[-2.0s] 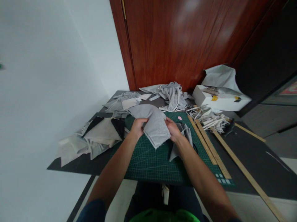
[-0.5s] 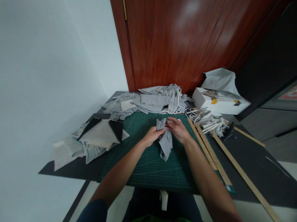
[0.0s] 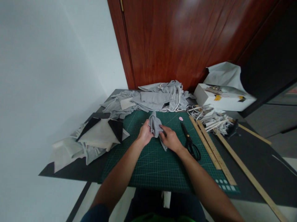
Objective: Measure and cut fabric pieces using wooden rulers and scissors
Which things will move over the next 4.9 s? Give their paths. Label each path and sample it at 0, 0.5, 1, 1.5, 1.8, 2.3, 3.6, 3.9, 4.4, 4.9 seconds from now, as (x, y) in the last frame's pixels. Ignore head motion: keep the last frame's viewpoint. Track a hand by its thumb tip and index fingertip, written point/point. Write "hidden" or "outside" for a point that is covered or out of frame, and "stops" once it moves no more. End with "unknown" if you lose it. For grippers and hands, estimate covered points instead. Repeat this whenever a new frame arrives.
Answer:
rectangular grey fabric piece: (156, 128) (158, 130) (156, 129) (156, 134) (153, 135) (153, 135) (159, 136) (157, 136) (156, 139) (163, 149)
left hand: (149, 120)/(155, 120) (142, 122)/(141, 124) (144, 126)/(144, 119) (135, 125)/(131, 120) (139, 128)/(140, 124) (139, 126)/(142, 126) (149, 132)/(148, 124) (158, 138)/(159, 127) (167, 138)/(157, 130) (161, 135)/(162, 130)
right hand: (161, 133)/(158, 127) (175, 125)/(174, 124) (162, 137)/(161, 139) (184, 125)/(187, 119) (165, 142)/(164, 141) (166, 134)/(167, 135) (187, 126)/(185, 121) (188, 136)/(186, 131) (194, 142)/(193, 136) (172, 144)/(171, 141)

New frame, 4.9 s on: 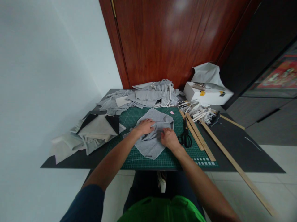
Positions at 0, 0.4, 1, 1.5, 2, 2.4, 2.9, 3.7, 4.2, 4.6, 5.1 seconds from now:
left hand: (154, 127)/(155, 123) (151, 123)/(148, 124) (150, 125)/(146, 116) (148, 120)/(148, 116) (156, 132)/(160, 127) (176, 151)/(175, 138) (149, 124)/(148, 120) (151, 124)/(149, 118) (150, 124)/(149, 117) (150, 124)/(149, 118) (151, 130)/(150, 123)
right hand: (164, 133)/(163, 132) (168, 128)/(166, 126) (163, 119)/(165, 117) (166, 124)/(164, 122) (175, 134)/(173, 131) (183, 137)/(180, 131) (168, 134)/(166, 129) (169, 119)/(168, 116) (169, 118)/(168, 114) (167, 125)/(166, 121) (173, 148)/(173, 148)

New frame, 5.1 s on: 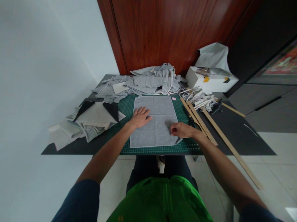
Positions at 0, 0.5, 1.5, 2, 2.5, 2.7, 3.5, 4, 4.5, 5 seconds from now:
left hand: (151, 117)/(150, 111) (150, 118)/(150, 112) (142, 125)/(143, 117) unknown
right hand: (172, 135)/(173, 135) (181, 145)/(180, 146) (178, 145)/(172, 135) (178, 139)/(174, 134) (180, 144)/(174, 135) (180, 146)/(174, 135) (180, 149)/(174, 136) (179, 149)/(173, 135) (176, 127)/(172, 123) (170, 111)/(167, 110)

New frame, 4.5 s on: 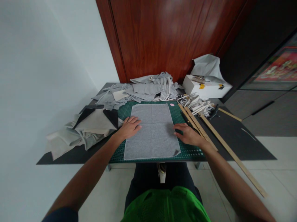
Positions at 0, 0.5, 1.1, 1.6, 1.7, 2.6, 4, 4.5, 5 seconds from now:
short wooden ruler: (199, 126) (199, 126) (199, 126) (199, 126) (199, 126) (188, 112) (156, 117) (157, 120) (154, 123)
left hand: (140, 126)/(142, 122) (141, 121)/(141, 116) (142, 116)/(141, 113) (140, 111)/(138, 108) (140, 111)/(138, 108) (132, 109)/(135, 108) (132, 113)/(131, 119) (128, 118)/(131, 117) (128, 122)/(131, 120)
right hand: (175, 133)/(172, 129) (169, 117)/(166, 116) (164, 118)/(162, 117) (164, 118)/(162, 116) (167, 116)/(164, 114) (187, 112)/(182, 110) (161, 120)/(160, 116) (161, 122)/(160, 120) (160, 124)/(157, 122)

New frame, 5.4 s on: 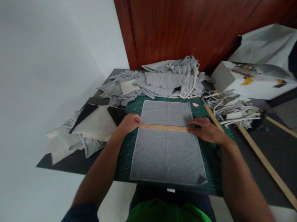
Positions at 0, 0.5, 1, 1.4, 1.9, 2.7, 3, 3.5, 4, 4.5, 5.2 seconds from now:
short wooden ruler: (171, 128) (171, 126) (169, 127) (170, 128) (170, 128) (171, 127) (173, 126) (173, 121) (177, 123) (186, 124) (205, 128)
long wooden ruler: (265, 160) (265, 160) (265, 160) (265, 160) (265, 160) (265, 160) (265, 160) (265, 160) (265, 160) (265, 160) (281, 179)
left hand: (138, 124)/(141, 123) (141, 125)/(141, 124) (140, 124)/(140, 125) (138, 124)/(141, 125) (138, 124)/(141, 125) (138, 124)/(140, 124) (139, 129)/(141, 125) (139, 120)/(142, 117) (142, 119)/(143, 119) (167, 118)/(166, 116) (199, 129)/(196, 124)
right hand: (191, 130)/(188, 125) (200, 132)/(196, 127) (199, 130)/(196, 128) (199, 131)/(196, 129) (199, 130)/(196, 129) (199, 131)/(196, 129) (200, 129)/(197, 129) (199, 126)/(194, 123) (202, 128)/(196, 125) (191, 134)/(188, 135) (243, 139)/(244, 134)

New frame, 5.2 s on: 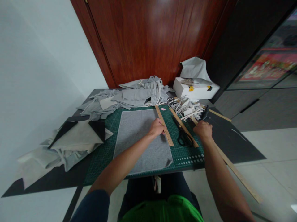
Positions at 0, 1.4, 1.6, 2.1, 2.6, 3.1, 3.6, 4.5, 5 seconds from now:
short wooden ruler: (163, 124) (169, 128) stops
long wooden ruler: (218, 149) (178, 140) (170, 140) (154, 144) (152, 144) (147, 139) (152, 141) (162, 156) (162, 156)
thin white fabric strip: hidden (175, 96) (175, 103) (171, 111) (179, 109) (172, 111) (167, 112) stops
left hand: (166, 128)/(163, 124) (178, 133)/(180, 129) (171, 137)/(173, 133) (171, 133)/(169, 122) (163, 138)/(165, 136) (155, 129)/(158, 128) (154, 127)/(155, 127) (150, 133)/(152, 125) (151, 129)/(151, 123)
right hand: (197, 128)/(198, 125) (174, 117)/(177, 119) (174, 115)/(175, 115) (172, 113)/(172, 113) (186, 102)/(187, 104) (176, 110)/(177, 109) (151, 118)/(152, 116) (152, 134)/(151, 129) (153, 133)/(154, 129)

